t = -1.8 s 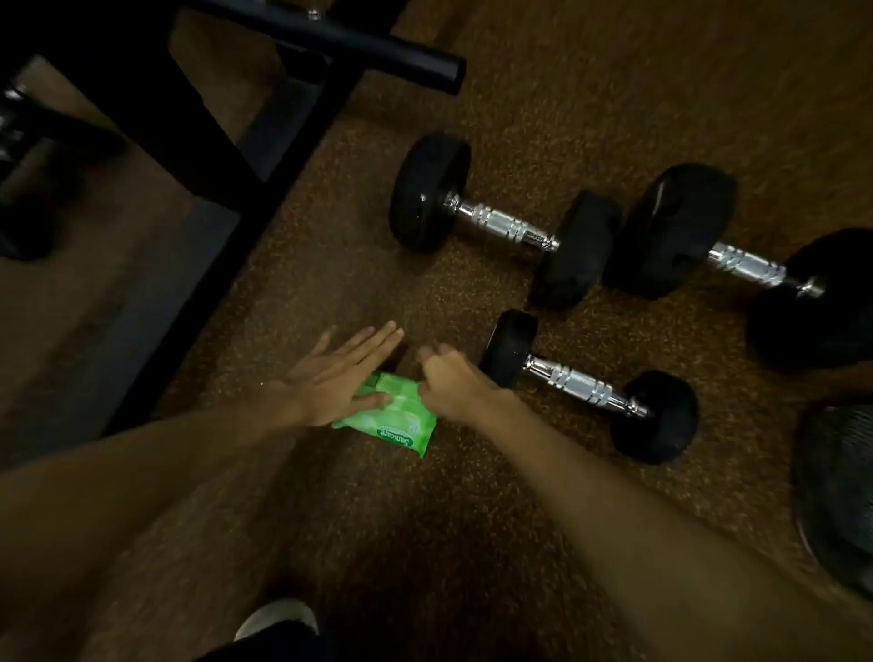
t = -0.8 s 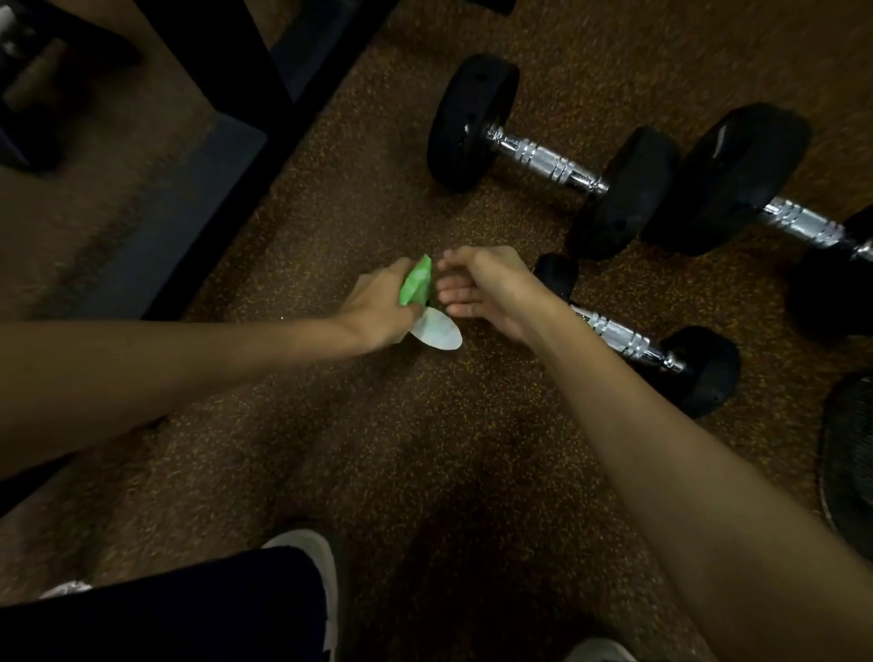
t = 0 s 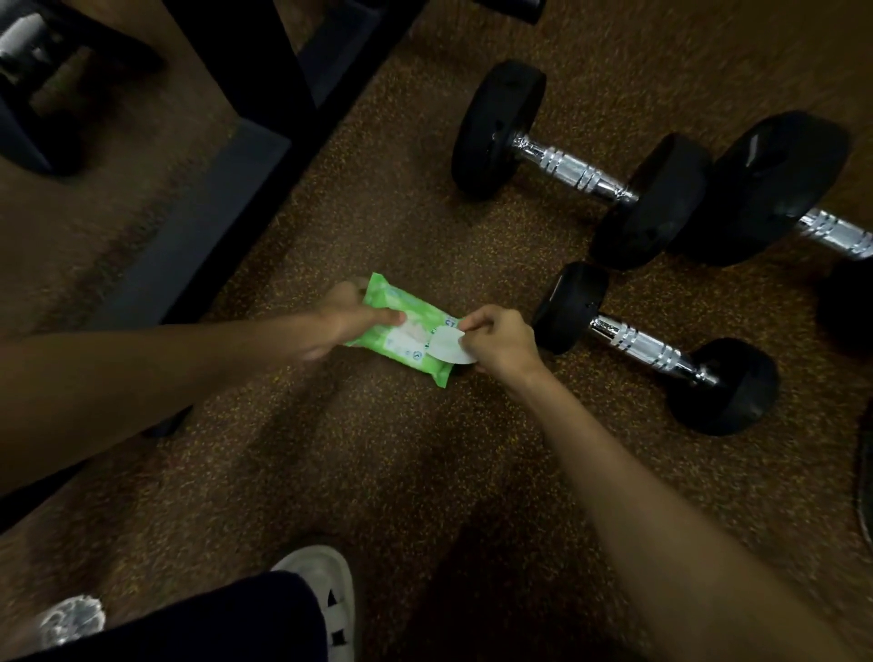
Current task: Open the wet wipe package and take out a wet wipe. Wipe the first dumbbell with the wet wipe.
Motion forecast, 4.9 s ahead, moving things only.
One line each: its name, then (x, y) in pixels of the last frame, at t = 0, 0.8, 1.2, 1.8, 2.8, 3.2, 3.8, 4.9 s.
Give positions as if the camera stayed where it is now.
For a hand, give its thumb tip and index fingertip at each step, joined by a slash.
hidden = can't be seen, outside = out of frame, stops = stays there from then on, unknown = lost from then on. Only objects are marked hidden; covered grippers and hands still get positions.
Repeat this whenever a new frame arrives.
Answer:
green wet wipe package: (405, 329) (423, 335) (430, 332) (430, 345) stops
white wet wipe: hidden hidden hidden hidden (527, 221) (655, 228) (678, 258) (748, 245)
left hand: (405, 317)/(392, 298) (407, 301)/(402, 287) (417, 355)/(423, 287) (407, 341)/(442, 298) (506, 287)/(509, 214) (672, 222)/(654, 215) (686, 276)/(697, 249) (664, 244)/(659, 226)
right hand: (468, 334)/(459, 327) (450, 383)/(454, 369) (445, 348)/(433, 351) (434, 312)/(429, 303) (538, 150)/(543, 161) (692, 123)/(699, 134) (749, 208)/(734, 195) (744, 223)/(737, 201)

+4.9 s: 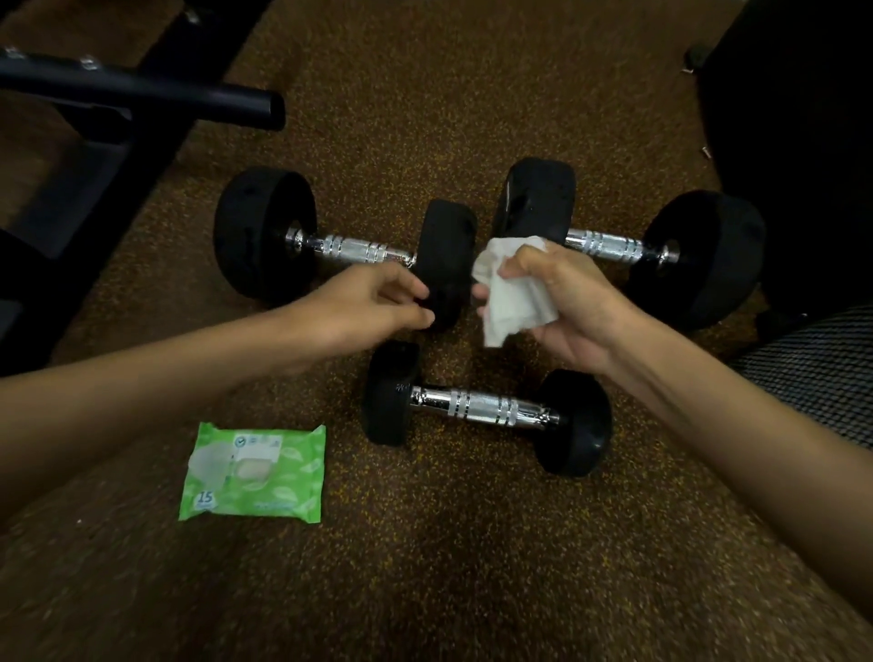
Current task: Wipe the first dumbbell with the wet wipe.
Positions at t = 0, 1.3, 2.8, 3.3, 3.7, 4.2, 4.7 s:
white wet wipe: (511, 289) (467, 382) (451, 375) (433, 373) (447, 377) (447, 375) (454, 375)
left hand: (437, 310)/(434, 291) (423, 432)/(436, 339) (420, 441)/(432, 344) (422, 440)/(427, 331) (423, 446)/(420, 330) stops
right hand: (496, 271)/(488, 251) (469, 381)/(456, 381) (446, 375)/(447, 385) (427, 375)/(428, 382) (436, 380)/(435, 383) (441, 377)/(435, 378) (444, 378)/(439, 376)

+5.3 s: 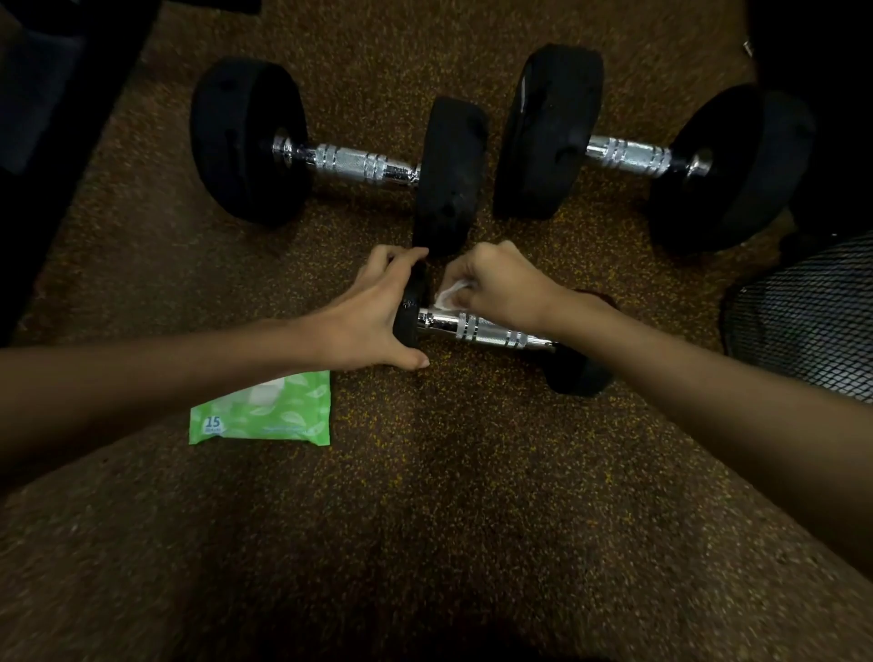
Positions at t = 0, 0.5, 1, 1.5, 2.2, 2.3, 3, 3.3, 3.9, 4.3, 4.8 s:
white wet wipe: (452, 293) (458, 291) (461, 294) (461, 302) (439, 329) (447, 328) (434, 299) (459, 310) (455, 310) (433, 321) (439, 322)
right hand: (450, 295)/(439, 295) (456, 294)/(447, 299) (456, 292)/(445, 296) (459, 300)/(448, 298) (453, 341)/(438, 340) (462, 341)/(447, 337) (457, 324)/(436, 306) (436, 291)/(439, 304) (435, 291)/(436, 302) (459, 344)/(433, 316) (468, 351)/(445, 317)

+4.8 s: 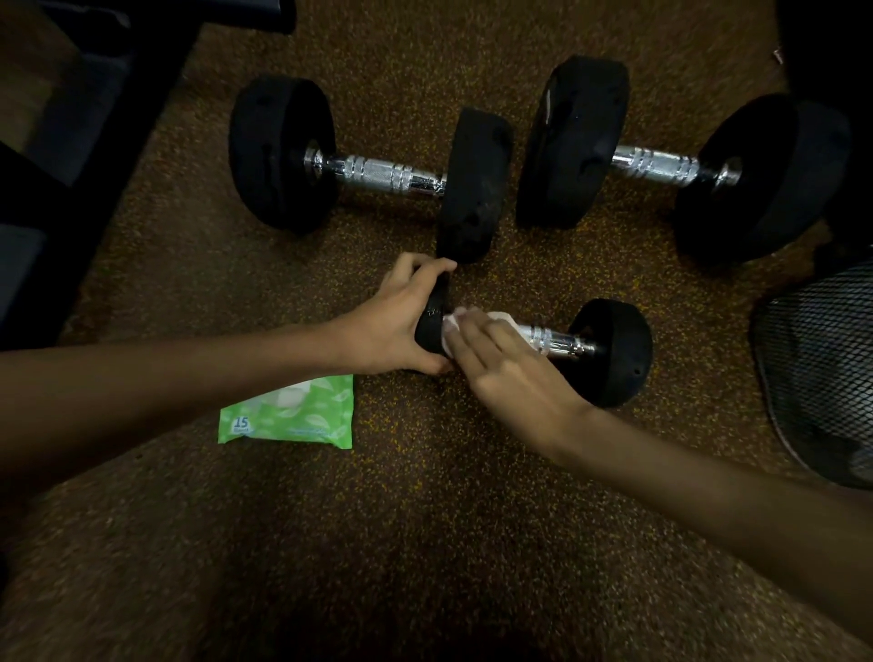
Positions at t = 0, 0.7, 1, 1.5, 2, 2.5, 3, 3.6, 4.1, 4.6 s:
white wet wipe: (461, 329) (458, 315) (463, 322) (495, 323) (456, 310) (464, 328) (472, 328) (453, 319) (453, 331) (473, 362)
right hand: (490, 358)/(467, 325) (498, 353)/(462, 314) (454, 297)/(452, 317) (469, 305)/(472, 315) (471, 325)/(452, 310) (460, 344)/(444, 305) (452, 343)/(457, 322) (479, 355)/(455, 311) (485, 358)/(459, 327) (494, 379)/(470, 366)

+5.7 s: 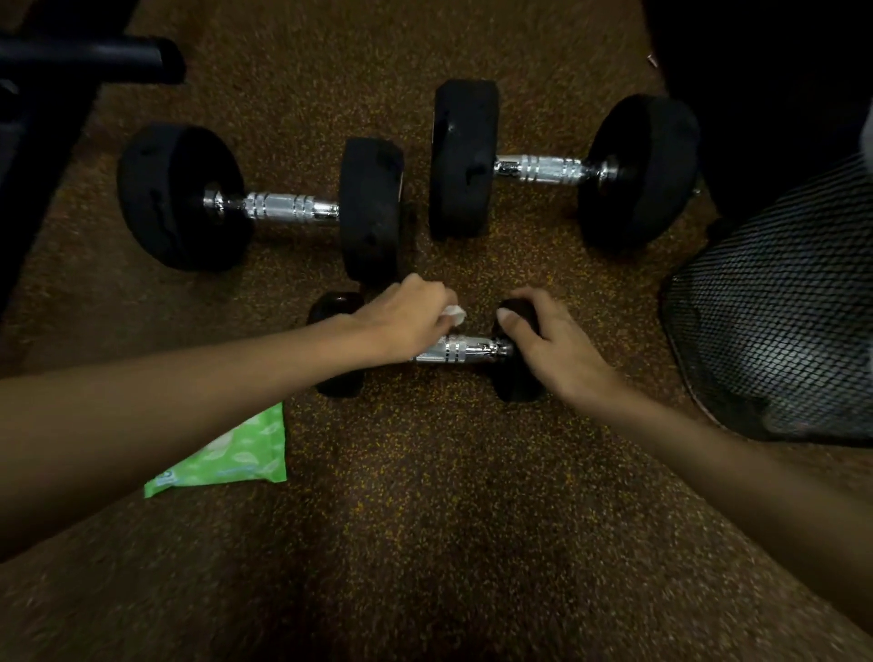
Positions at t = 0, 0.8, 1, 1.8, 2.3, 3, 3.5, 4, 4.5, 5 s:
white wet wipe: (452, 315) (484, 332) (456, 331) (477, 339) (488, 335) (490, 342) (473, 333) (493, 333) (493, 326) (493, 319)
left hand: (458, 311)/(448, 323) (496, 326)/(496, 331) (472, 323)/(472, 327) (495, 325)/(485, 340) (496, 319)/(481, 347) (485, 344)/(502, 335) (465, 358)/(496, 333) (487, 335)/(505, 321) (498, 308)/(480, 323) (500, 315)/(501, 321)
right hand: (499, 310)/(505, 293) (507, 302)/(500, 287) (508, 305)/(499, 290) (508, 305)/(499, 290) (507, 304)/(497, 290) (507, 299)/(497, 288) stops

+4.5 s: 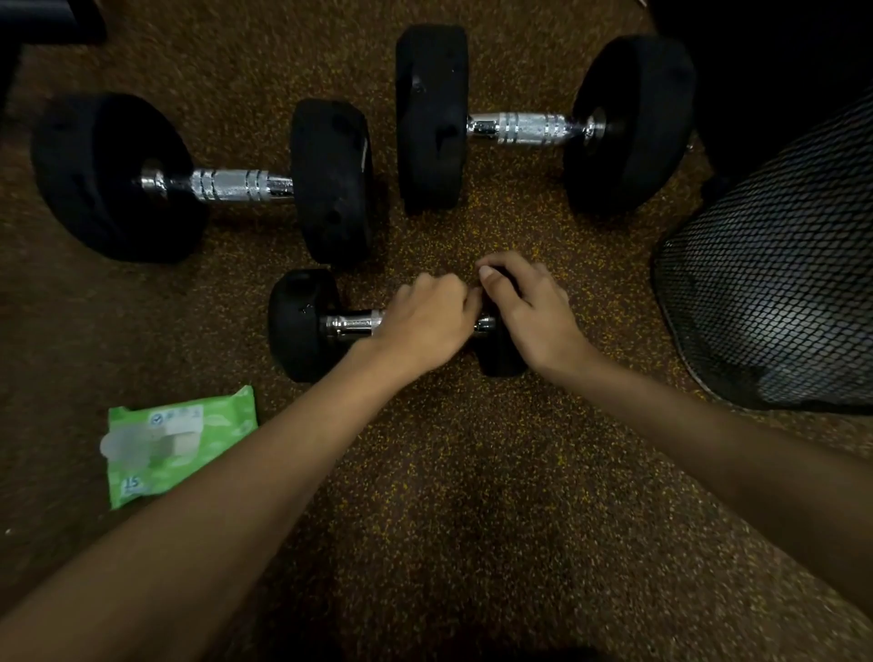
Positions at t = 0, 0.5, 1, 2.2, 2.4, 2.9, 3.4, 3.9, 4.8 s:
white wet wipe: (474, 306) (474, 298) (471, 315) (452, 325) (468, 395) (463, 351) (459, 346) (460, 330) (476, 318)
left hand: (479, 286)/(461, 302) (481, 294)/(483, 299) (479, 316)/(485, 296) (455, 358)/(479, 331) (456, 362)/(463, 354) (444, 349)/(459, 330) (433, 338)/(456, 330) (447, 344)/(467, 328) (473, 317)/(476, 297)

